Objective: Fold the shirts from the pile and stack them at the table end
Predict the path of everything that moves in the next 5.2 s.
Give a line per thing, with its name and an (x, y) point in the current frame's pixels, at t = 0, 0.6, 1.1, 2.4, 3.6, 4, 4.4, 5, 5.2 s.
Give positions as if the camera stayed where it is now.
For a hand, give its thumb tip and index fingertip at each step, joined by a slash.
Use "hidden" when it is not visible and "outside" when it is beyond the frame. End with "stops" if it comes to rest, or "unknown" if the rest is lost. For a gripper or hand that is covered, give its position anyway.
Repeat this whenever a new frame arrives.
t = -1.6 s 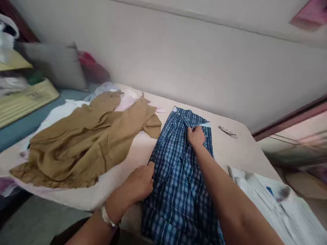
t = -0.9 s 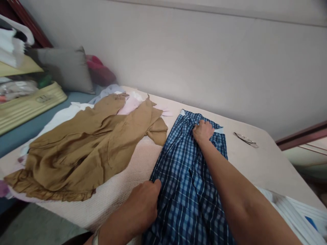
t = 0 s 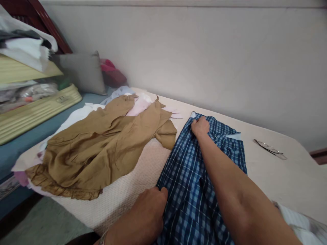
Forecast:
blue plaid shirt: (197, 180) (200, 195) (210, 197) (209, 197) (208, 195) (212, 194) (212, 192) (212, 199) (211, 196)
left hand: (157, 211)/(164, 204) (156, 213)/(164, 203) (151, 216)/(157, 214) (148, 201)/(142, 202) (146, 185)/(147, 184) (159, 209)/(155, 208) outside outside outside
right hand: (196, 120)/(198, 120) (184, 134)/(189, 128) (170, 180)/(174, 162) (217, 239)/(224, 242) (211, 241)/(214, 235) (238, 232)/(236, 236) outside outside outside

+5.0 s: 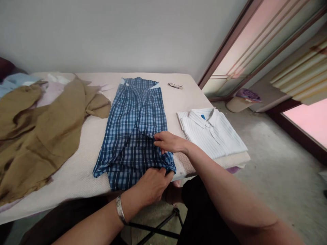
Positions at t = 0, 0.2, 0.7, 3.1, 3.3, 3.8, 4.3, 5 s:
left hand: (162, 186)/(171, 177) (164, 187)/(174, 176) (162, 183)/(173, 170) (164, 184)/(164, 184) (150, 160)/(154, 162) (124, 146)/(134, 146) (98, 162)/(93, 165) (103, 174)/(103, 171)
right hand: (155, 143)/(159, 146) (153, 144)/(155, 148) (150, 146)/(151, 150) unknown

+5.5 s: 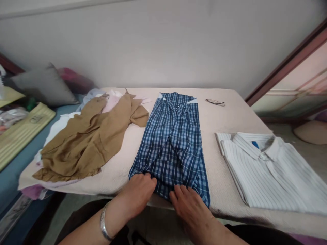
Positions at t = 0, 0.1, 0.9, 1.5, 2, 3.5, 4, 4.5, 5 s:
left hand: (143, 191)/(151, 189) (144, 192)/(150, 191) (162, 158)/(162, 143) (161, 140)/(161, 134) (156, 102)/(156, 100) (157, 110)/(155, 105) (158, 115)/(157, 102) (157, 108)/(156, 104) (159, 107)/(159, 103)
right hand: (180, 208)/(172, 197) (181, 207)/(175, 200) (184, 174)/(181, 168) (180, 175)/(180, 173) (199, 104)/(200, 103) (195, 112)/(197, 123) (184, 116)/(188, 110) (190, 112)/(193, 116) (196, 111)/(198, 109)

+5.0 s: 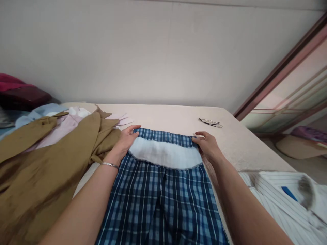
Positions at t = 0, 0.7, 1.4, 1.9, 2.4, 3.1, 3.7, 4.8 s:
blue plaid shirt: (163, 189) (165, 193) (163, 207) outside outside outside outside outside
left hand: (141, 133)/(141, 127) (154, 136)/(155, 126) (160, 148)/(158, 136) outside outside outside outside (186, 226)/(174, 240)
right hand: (192, 138)/(194, 134) (186, 134)/(190, 127) (167, 149)/(168, 136) outside outside outside outside unknown

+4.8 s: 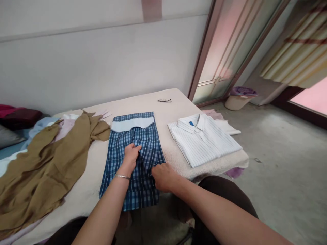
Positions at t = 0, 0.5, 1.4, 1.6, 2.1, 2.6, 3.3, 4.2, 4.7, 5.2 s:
blue plaid shirt: (133, 159) (132, 158) (134, 158) (133, 159) (132, 161) (129, 162) (128, 161) (126, 161) (129, 160) (127, 163)
left hand: (141, 146)/(135, 150) (149, 148)/(146, 139) (102, 193)/(111, 186) (100, 207)/(111, 190) (103, 198)/(109, 188) (103, 195)/(109, 193) (103, 194)/(106, 192) (98, 184)/(101, 183) (102, 189)/(105, 185) (108, 195)/(106, 190)

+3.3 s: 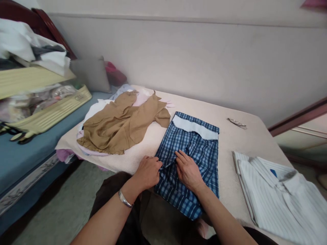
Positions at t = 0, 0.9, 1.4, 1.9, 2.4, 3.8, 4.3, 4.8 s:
left hand: (157, 170)/(159, 171) (157, 160)/(157, 161) (157, 166)/(159, 164) (159, 174)/(157, 169) (142, 164)/(148, 162) (155, 174)/(161, 173) (177, 183)/(177, 183) (200, 204)/(202, 196)
right hand: (178, 164)/(174, 160) (181, 154)/(179, 157) (174, 140)/(179, 141) (174, 144)/(182, 144) (166, 155)/(167, 143) (212, 207)/(199, 189) (220, 202)/(218, 197) (210, 196)/(208, 197)

